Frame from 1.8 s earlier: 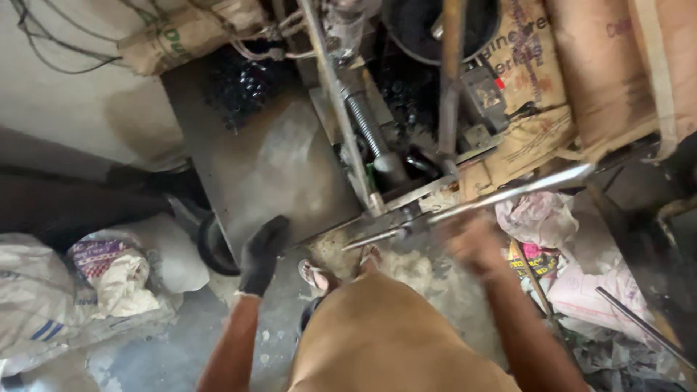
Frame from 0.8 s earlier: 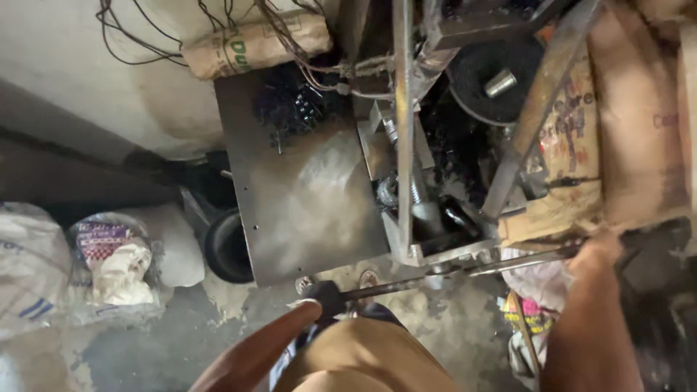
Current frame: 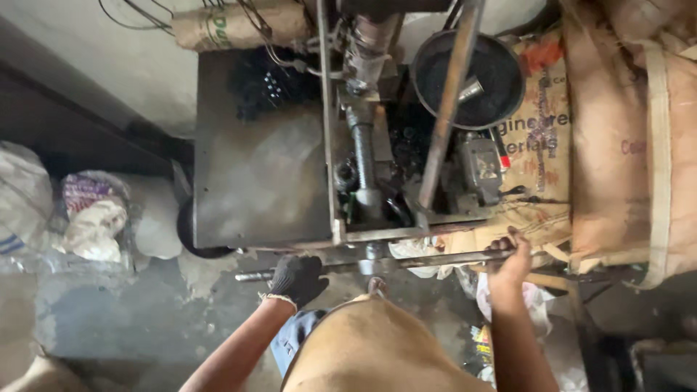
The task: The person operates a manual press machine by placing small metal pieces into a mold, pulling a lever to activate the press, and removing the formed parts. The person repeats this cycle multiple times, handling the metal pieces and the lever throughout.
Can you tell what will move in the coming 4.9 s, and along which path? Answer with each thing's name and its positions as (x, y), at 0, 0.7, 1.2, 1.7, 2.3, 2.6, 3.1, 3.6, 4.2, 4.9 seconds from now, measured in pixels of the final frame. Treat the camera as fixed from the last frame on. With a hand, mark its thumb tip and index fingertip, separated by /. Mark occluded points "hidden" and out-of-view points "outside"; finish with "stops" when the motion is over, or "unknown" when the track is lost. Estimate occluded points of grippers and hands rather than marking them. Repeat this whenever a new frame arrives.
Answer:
red-tipped switch lever: (501, 150) (495, 138) (494, 135) (495, 137) (490, 137) (490, 135) (493, 136) (495, 137) (507, 139) (503, 152)
left hand: (323, 279)/(314, 271) (323, 267)/(320, 267) (332, 273)/(323, 275) (340, 275)/(327, 277) (337, 275)/(326, 277) (339, 277)/(326, 277) (342, 273)/(328, 277) (343, 275)/(330, 277) (340, 276)/(328, 276) (334, 268)/(333, 262)
right hand: (517, 237)/(510, 232) (490, 160)/(496, 146) (484, 146)/(485, 140) (485, 147)/(487, 141) (485, 147)/(489, 142) (487, 146)/(489, 142) (488, 145)/(490, 142) (490, 144)/(492, 142) (512, 142)/(505, 137) (491, 180)/(495, 171)

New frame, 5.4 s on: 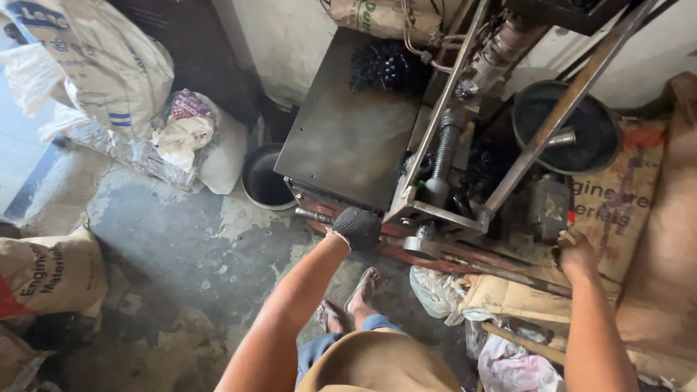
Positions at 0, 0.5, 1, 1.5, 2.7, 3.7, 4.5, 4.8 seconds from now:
long steel screw handle bar: (423, 246) (415, 255) (409, 272) (420, 264) (419, 226) (462, 272) stops
thick metal mold half with pins: (455, 114) (455, 114) (455, 114) (455, 114) (455, 114) (455, 114) (445, 113) (441, 112)
left hand: (375, 235)/(370, 231) (327, 224)/(322, 223) (331, 222)/(327, 219) (333, 221)/(329, 219) (354, 216)/(359, 209) (328, 176)/(333, 172) (449, 95)/(436, 78) (439, 100)/(427, 83)
right hand: (560, 228)/(559, 225) (561, 217)/(570, 201) (490, 113)/(492, 108) (603, 139)/(615, 137) (523, 251)/(480, 255) (548, 278)/(558, 284) (482, 118)/(480, 123) (482, 121)/(480, 123)

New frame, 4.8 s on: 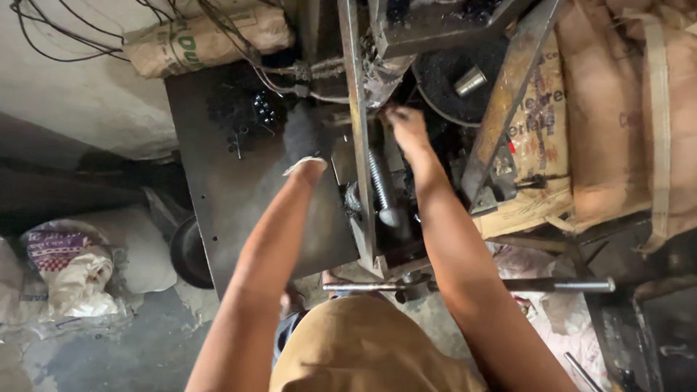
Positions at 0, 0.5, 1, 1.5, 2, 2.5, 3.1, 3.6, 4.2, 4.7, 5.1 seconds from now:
thick metal mold half with pins: (340, 118) (285, 223) (283, 225) (307, 231) (301, 232) (270, 241) (277, 241) (280, 240) (281, 239) (272, 240) (276, 242)
square metal mold plate with six cavities: (342, 123) (287, 213) (283, 229) (308, 237) (307, 240) (284, 232) (290, 227) stops
left hand: (337, 123)/(311, 108) (284, 246)/(255, 216) (290, 241)/(263, 209) (314, 251)/(307, 199) (310, 252)/(308, 204) (276, 277)/(231, 233) (275, 277)/(235, 233) (277, 276)/(238, 229) (283, 277)/(233, 232) (283, 267)/(243, 232) (279, 264)/(248, 235)
right hand: (389, 111)/(387, 110) (413, 238)/(413, 229) (408, 231)/(411, 228) (407, 222)/(411, 220) (409, 223)/(413, 219) (291, 246)/(292, 238) (288, 237)/(286, 232) (496, 211)/(492, 215) (317, 241)/(321, 229) (262, 255)/(268, 241) (269, 247)/(273, 240)

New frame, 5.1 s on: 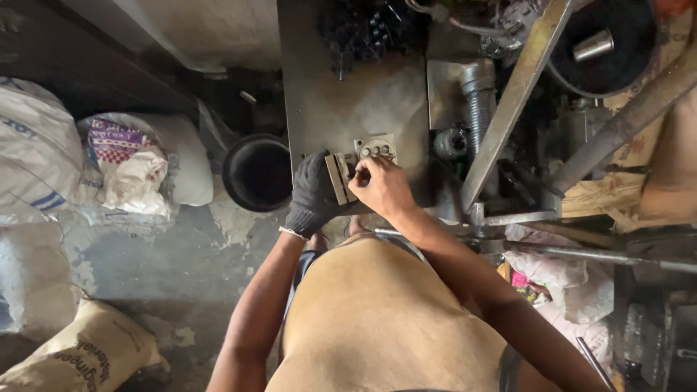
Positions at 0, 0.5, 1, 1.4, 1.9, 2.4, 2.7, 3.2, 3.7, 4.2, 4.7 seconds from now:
long steel screw handle bar: (534, 248) (534, 248) (534, 248) (534, 248) (534, 248) (534, 248) (534, 248) (534, 248) (534, 248) (534, 248) (552, 260)
thick metal mold half with pins: (340, 177) (346, 180) (345, 181) (343, 181) (357, 168) (389, 142) (440, 73) (459, 57) (468, 67) (474, 68) (483, 61)
square metal mold plate with six cavities: (377, 154) (377, 154) (377, 154) (378, 165) (374, 174) (400, 149) (452, 78) (462, 65) (471, 74) hidden hidden
black molded cluster of six parts: (354, 172) (381, 124) (402, 96) hidden hidden hidden hidden hidden hidden hidden hidden
left hand: (357, 194)/(335, 158) (360, 205)/(330, 155) (358, 209)/(325, 153) (354, 207)/(325, 159) (353, 195)/(347, 142) (398, 159)/(380, 133) (441, 96)/(423, 73) (446, 78)/(431, 43) (457, 71)/(449, 45) (471, 76)/(457, 62) (389, 154)/(389, 129)
right hand: (353, 175)/(359, 168) (403, 130)/(403, 127) (407, 115)/(412, 95) (405, 179)/(375, 141) (370, 199)/(375, 147) (520, 193)/(525, 181) (532, 183)/(527, 174) (521, 191)/(521, 179) (507, 188)/(514, 182) (512, 194)/(519, 188) (592, 280)/(604, 266)

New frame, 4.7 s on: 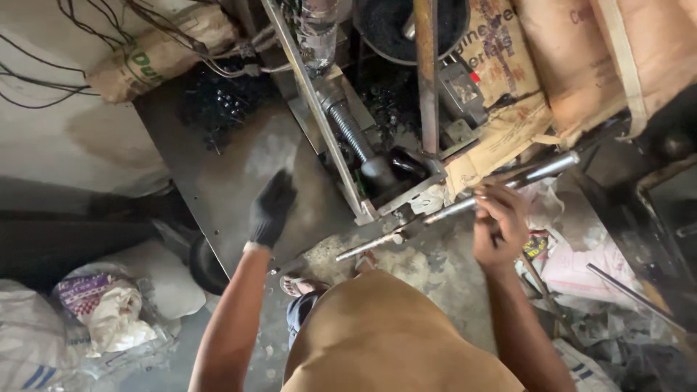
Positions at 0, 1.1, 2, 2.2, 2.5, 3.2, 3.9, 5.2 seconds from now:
long steel screw handle bar: (457, 208) (465, 208) (410, 232) (413, 228) (407, 226) (392, 219) (401, 225) (406, 223)
red-tipped switch lever: (470, 71) (470, 71) (470, 71) (470, 71) (470, 71) (476, 57) (459, 56) (458, 58)
left hand: (292, 193)/(283, 173) (359, 273)/(356, 242) (318, 286)/(308, 296) (325, 289)/(319, 290) (353, 270)/(340, 272) (357, 253)/(354, 255) (378, 254)/(364, 260) (380, 253)/(368, 258)
right hand: (477, 211)/(473, 196) (575, 154)/(584, 152) (509, 155)/(503, 159) (512, 138)/(500, 143) (518, 135)/(503, 137) (475, 83)/(477, 70) (460, 63)/(457, 56) (463, 63)/(459, 55)

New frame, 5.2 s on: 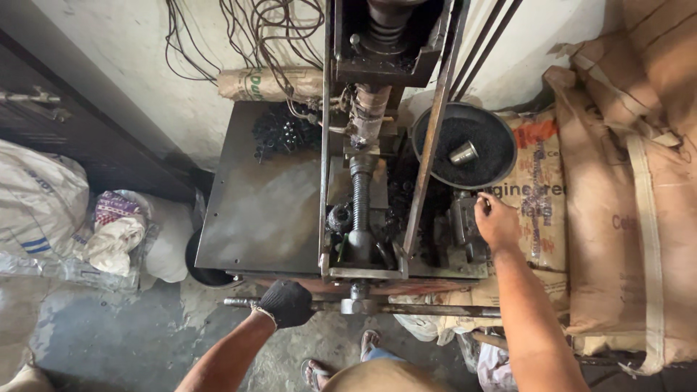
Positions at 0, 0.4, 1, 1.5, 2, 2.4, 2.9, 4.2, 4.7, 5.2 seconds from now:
long steel screw handle bar: (357, 306) (359, 305) (362, 306) (364, 307) (364, 296) (366, 301) (365, 293) (360, 300) (364, 296) (355, 297)
red-tipped switch lever: (485, 196) (485, 195) (489, 197) (495, 196) (497, 214) (501, 210) (498, 205) (489, 204) stops
left hand: (311, 311)/(300, 309) (312, 310)/(301, 308) (314, 311)/(304, 309) (312, 308)/(303, 307) (316, 302)/(308, 298) (319, 305)/(310, 302) (282, 294)/(273, 290) (272, 296)/(269, 292) stops
right hand: (480, 200)/(482, 192) (481, 199)/(483, 192) (483, 201)/(484, 194) (502, 195)/(500, 184) (486, 230)/(497, 224) (494, 251)/(500, 236) (499, 238)/(502, 225) unknown

